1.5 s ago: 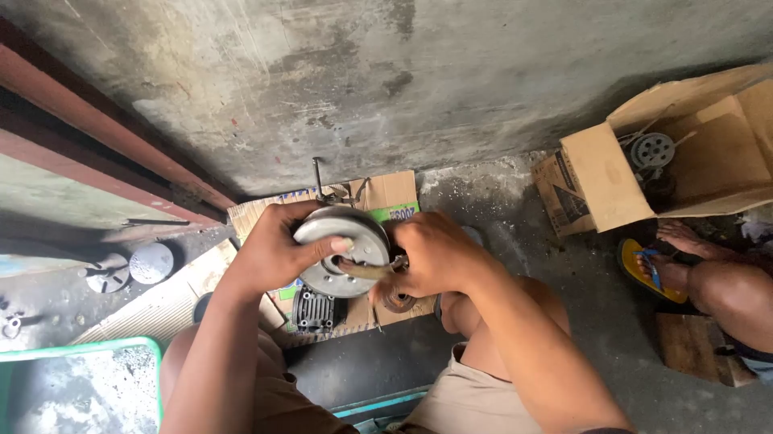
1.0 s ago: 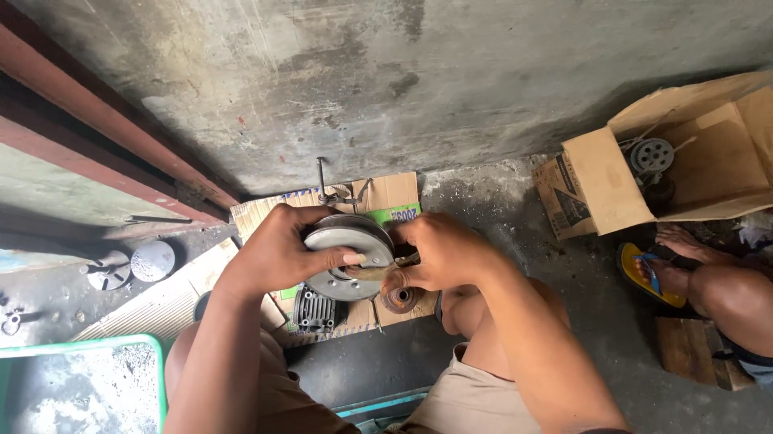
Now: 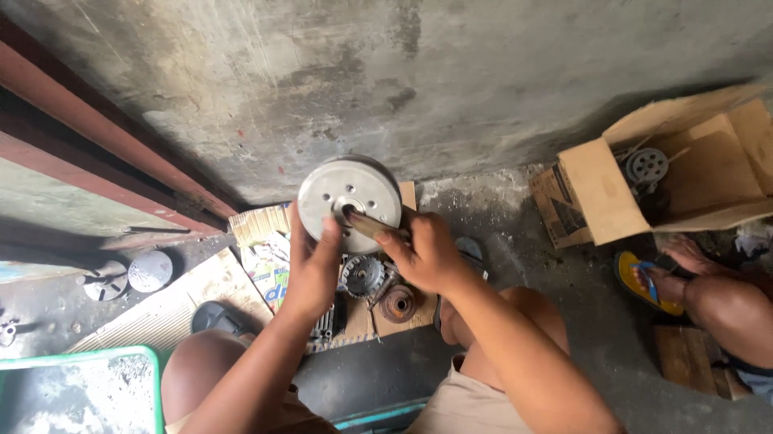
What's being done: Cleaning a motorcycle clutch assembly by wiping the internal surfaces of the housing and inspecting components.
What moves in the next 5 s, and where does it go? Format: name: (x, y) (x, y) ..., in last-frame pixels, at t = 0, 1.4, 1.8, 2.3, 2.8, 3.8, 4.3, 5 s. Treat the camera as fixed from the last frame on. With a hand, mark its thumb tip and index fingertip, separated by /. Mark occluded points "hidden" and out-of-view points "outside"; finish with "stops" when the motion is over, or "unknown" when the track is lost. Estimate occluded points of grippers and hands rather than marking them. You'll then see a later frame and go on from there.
round metal clutch assembly: (349, 206) (350, 245) (345, 250) (346, 243) (347, 242) (345, 237) (346, 237) (361, 216)
dirty brown strip of cloth: (371, 225) (366, 271) (349, 272) (351, 266) (345, 262) (350, 255) (350, 253) (358, 233)
left hand: (332, 212)/(301, 190) (306, 242)/(322, 204) (314, 245)/(325, 224) (317, 224)/(330, 217) (321, 218)/(334, 212) (316, 211)/(325, 208) (318, 211)/(329, 210) (336, 220)/(334, 192)
right hand: (377, 222)/(390, 243) (360, 302)/(372, 252) (355, 289)/(364, 249) (350, 273)/(361, 249) (349, 272)/(369, 256) (348, 261)/(363, 244) (349, 257)/(367, 250) (366, 242)/(394, 223)

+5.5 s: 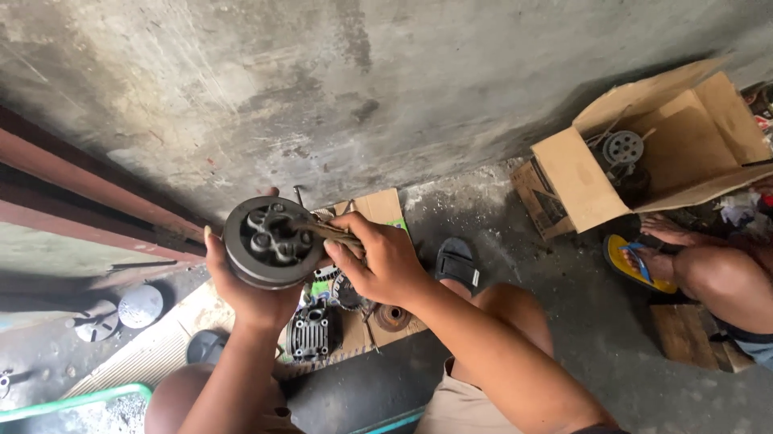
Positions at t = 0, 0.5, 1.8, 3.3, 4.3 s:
round metal clutch assembly: (273, 241) (290, 244) (291, 240) (314, 244) (319, 237)
dirty brown strip of cloth: (332, 233) (338, 215) (333, 218) (323, 240) (341, 236)
left hand: (208, 240)/(251, 198) (232, 248)/(277, 190) (225, 240)/(270, 204) (265, 240)/(303, 210) (266, 229)/(310, 204)
right hand: (331, 245)/(332, 239) (377, 198)/(371, 209) (321, 284)/(331, 235) (339, 244)/(330, 244) (336, 235)/(335, 232)

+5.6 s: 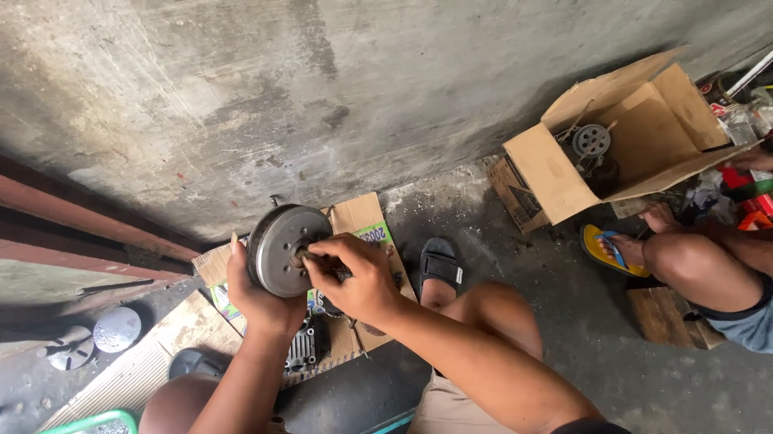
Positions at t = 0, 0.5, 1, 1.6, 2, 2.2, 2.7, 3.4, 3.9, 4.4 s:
round metal clutch assembly: (290, 250) (285, 251) (288, 247) (307, 246) (340, 224) (345, 214) (357, 206) (379, 200) (398, 192) (412, 196)
dirty brown strip of cloth: (313, 256) (303, 252) (304, 251) (301, 233) (300, 222) (304, 224) (315, 220) (338, 218) (356, 223) (371, 225)
left hand: (231, 242)/(276, 219) (231, 244)/(271, 225) (232, 240)/(269, 213) (275, 237)/(270, 244) (296, 239)/(284, 248) (301, 235)/(294, 226) (307, 234)/(306, 236) (326, 244)/(338, 252) (342, 255)/(355, 269) (362, 263)/(368, 280)
right hand: (309, 259)/(305, 248) (305, 263)/(295, 252) (306, 255)/(301, 250) (291, 293)/(327, 191) (333, 239)/(350, 189) (342, 220)/(358, 185) (350, 215)/(373, 171) (384, 195)/(394, 170) (429, 187)/(416, 167) (447, 195)/(432, 176)

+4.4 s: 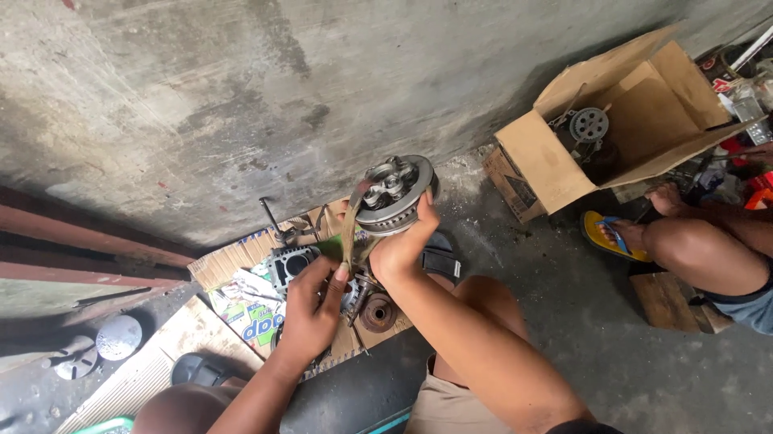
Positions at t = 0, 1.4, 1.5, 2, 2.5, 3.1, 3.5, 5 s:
round metal clutch assembly: (394, 194) (427, 176) (423, 179) (411, 181) (379, 193) (309, 252) (304, 262) (180, 251)
dirty brown strip of cloth: (350, 227) (399, 215) (397, 219) (353, 265) (299, 270) hidden hidden (307, 222)
left hand: (343, 266)/(350, 283) (379, 301)/(378, 308) (370, 299)/(369, 301) (346, 279)/(347, 284) (287, 249)/(292, 275) (351, 310)/(266, 205) (345, 305)/(276, 217) (123, 271)/(175, 210)
right hand: (428, 192)/(415, 171) (463, 172)/(413, 159) (461, 172)/(410, 159) (448, 173)/(396, 162) (405, 179)/(373, 175) (306, 237)/(292, 198) (337, 229)/(291, 209) (314, 268)/(307, 271)

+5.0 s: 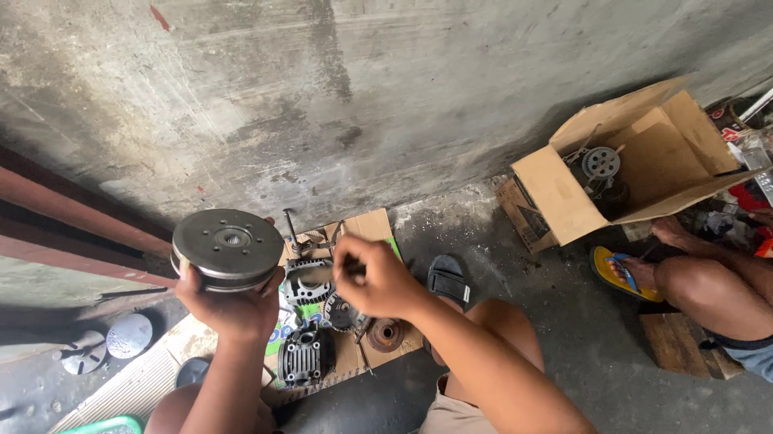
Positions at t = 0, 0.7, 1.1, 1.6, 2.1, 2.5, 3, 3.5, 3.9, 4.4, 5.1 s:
round metal clutch assembly: (227, 250) (298, 264) (299, 274) (304, 275) (306, 271) (287, 270) (305, 269) (311, 267) (307, 265) (298, 260) (308, 249)
dirty brown strip of cloth: (339, 233) (339, 269) (331, 267) (341, 272) (347, 271) (314, 266) (340, 269) (343, 267) (335, 264) (320, 258) (344, 264)
left hand: (180, 263)/(224, 212) (261, 266)/(285, 245) (280, 282)/(283, 256) (281, 272)/(292, 253) (295, 265)/(289, 228) (264, 276)/(275, 259) (280, 268)/(304, 252) (291, 264)/(307, 241) (290, 263)/(279, 230) (260, 252)/(291, 228) (271, 253)/(299, 237)
right hand: (342, 277)/(336, 279) (330, 266)/(322, 262) (331, 275)/(324, 277) (325, 272)/(320, 267) (326, 271)/(324, 264) (324, 279)/(308, 269) (327, 277)/(331, 255) (326, 263)/(325, 262) (331, 265)/(320, 264) (325, 266)/(310, 260) (310, 285)/(321, 243)

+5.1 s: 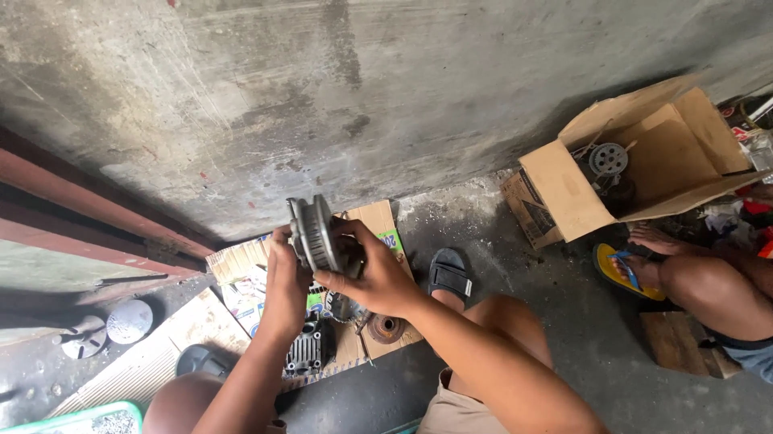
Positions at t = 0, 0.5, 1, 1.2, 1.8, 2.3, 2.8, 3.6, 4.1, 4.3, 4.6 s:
round metal clutch assembly: (314, 239) (358, 207) (379, 199) (383, 212) (413, 203) (420, 201) (439, 194) (487, 178) (420, 193) (382, 215) (347, 250)
dirty brown strip of cloth: (350, 256) (319, 224) (341, 226) (350, 231) (378, 227) (386, 228) (401, 227) (368, 291) (334, 291) hidden hidden
left hand: (276, 242)/(304, 226) (300, 231)/(313, 230) (332, 242)/(341, 262) (334, 247)/(344, 268) (357, 259)/(356, 283) (367, 260)/(365, 282) (374, 266)/(373, 288) (363, 296)/(361, 296) (311, 242)/(307, 274) (373, 296)/(304, 215) (372, 301)/(307, 209)
right hand: (316, 275)/(328, 233) (346, 241)/(358, 214) (381, 223)/(378, 188) (373, 233)/(372, 198) (401, 215)/(397, 195) (424, 205)/(398, 192) (444, 195)/(427, 174) (495, 187)/(469, 156) (435, 204)/(408, 178) (378, 227)/(369, 205) (330, 275)/(333, 222)

